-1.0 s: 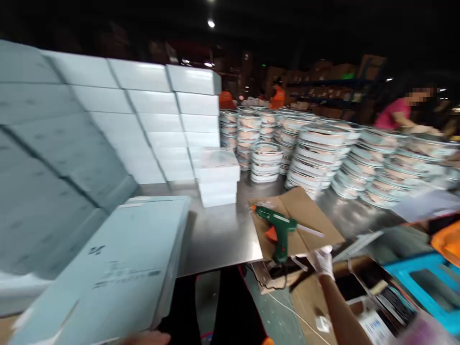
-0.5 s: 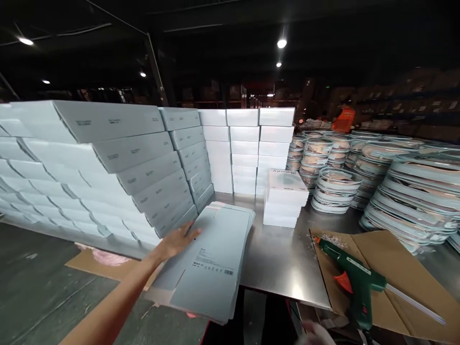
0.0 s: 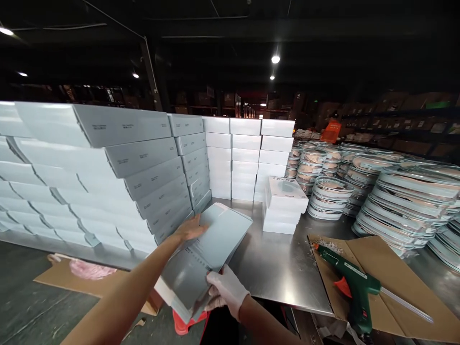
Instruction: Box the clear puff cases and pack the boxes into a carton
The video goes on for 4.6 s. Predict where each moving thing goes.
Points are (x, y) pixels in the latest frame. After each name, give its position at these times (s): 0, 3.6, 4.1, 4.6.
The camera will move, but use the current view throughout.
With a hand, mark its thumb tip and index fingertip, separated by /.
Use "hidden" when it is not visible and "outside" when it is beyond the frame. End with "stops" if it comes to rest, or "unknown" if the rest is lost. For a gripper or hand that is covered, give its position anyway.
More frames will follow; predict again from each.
green hot glue gun: (354, 283) hidden (368, 289) (363, 286)
light blue paper box: (205, 257) hidden outside outside

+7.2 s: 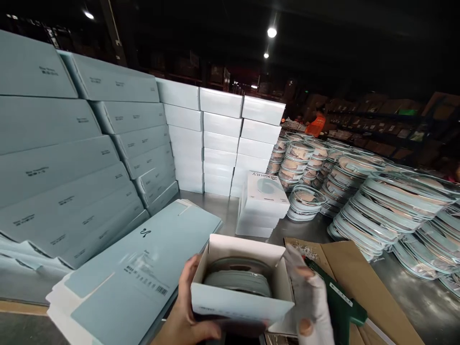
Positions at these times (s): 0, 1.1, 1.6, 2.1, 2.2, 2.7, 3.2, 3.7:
green hot glue gun: (339, 302) hidden hidden hidden (360, 313) (322, 293) stops
light blue paper box: (241, 292) (236, 286) (254, 272) (248, 284) (244, 289) (244, 290) (245, 292) (274, 296)
left hand: (210, 332)/(204, 253) (219, 303)/(225, 267) (245, 295)/(250, 266) (234, 295)/(238, 263) (227, 296)/(232, 264) (221, 316)/(233, 279) (224, 307)/(238, 300) (207, 272)/(211, 241)

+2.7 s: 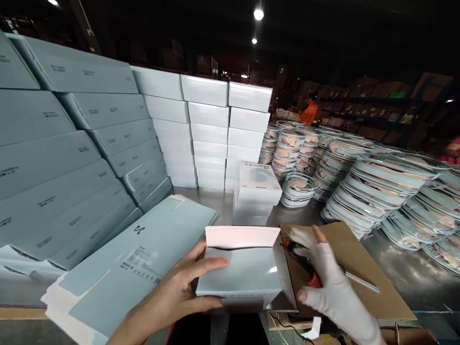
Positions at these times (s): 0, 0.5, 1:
light blue paper box: (241, 273) (241, 275) (268, 275)
left hand: (220, 298)/(229, 264) (222, 289)/(235, 282) (203, 258)/(205, 230)
right hand: (301, 283)/(311, 233) (261, 304)/(253, 272) unknown

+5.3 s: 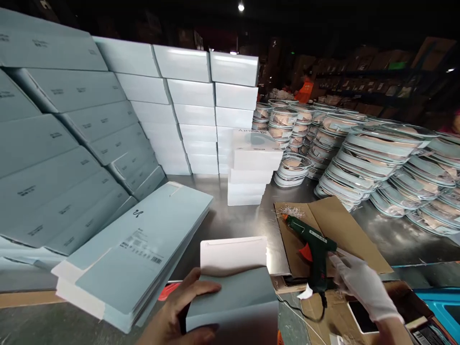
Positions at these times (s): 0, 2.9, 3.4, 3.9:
green hot glue gun: (315, 246) (328, 277) stops
light blue paper box: (234, 297) (221, 276) (242, 282) (229, 282)
bunch of clear oval puff cases: (295, 165) (244, 202) (237, 235) (228, 279)
bunch of clear oval puff cases: (290, 180) (226, 223) (192, 233) (192, 233)
left hand: (210, 328)/(211, 284) (193, 295)/(201, 279) (201, 318)/(217, 248) (201, 325)/(191, 260)
right hand: (324, 243)/(323, 256) (258, 199)/(256, 201) unknown

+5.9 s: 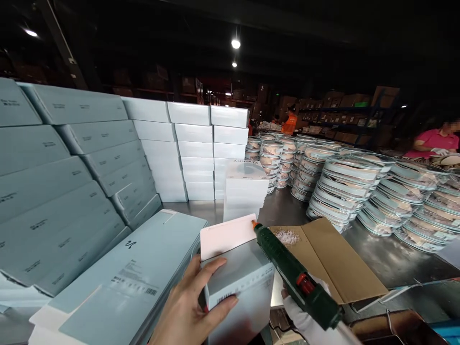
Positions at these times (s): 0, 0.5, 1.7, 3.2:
green hot glue gun: (296, 278) (312, 272) stops
light blue paper box: (237, 278) (235, 285) (256, 277) (250, 166)
light blue paper box: (129, 280) (129, 280) (129, 280) (232, 318)
left hand: (226, 290)/(225, 260) (215, 317)/(222, 275) (192, 274)/(194, 245) (195, 337)/(205, 279)
right hand: (282, 289)/(288, 293) (309, 261)/(316, 276) (266, 319)/(269, 262) (263, 296)/(254, 282)

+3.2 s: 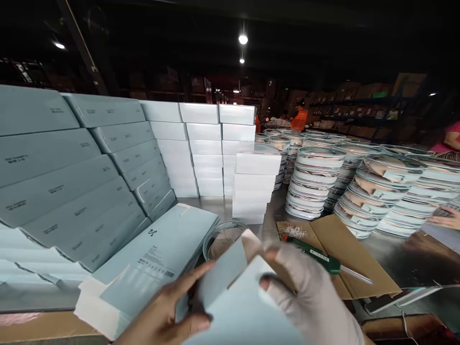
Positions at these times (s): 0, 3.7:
light blue paper box: (241, 302) (236, 344)
left hand: (209, 312)/(216, 264) (209, 344)/(204, 314)
right hand: (268, 279)/(260, 265) outside/(271, 279)

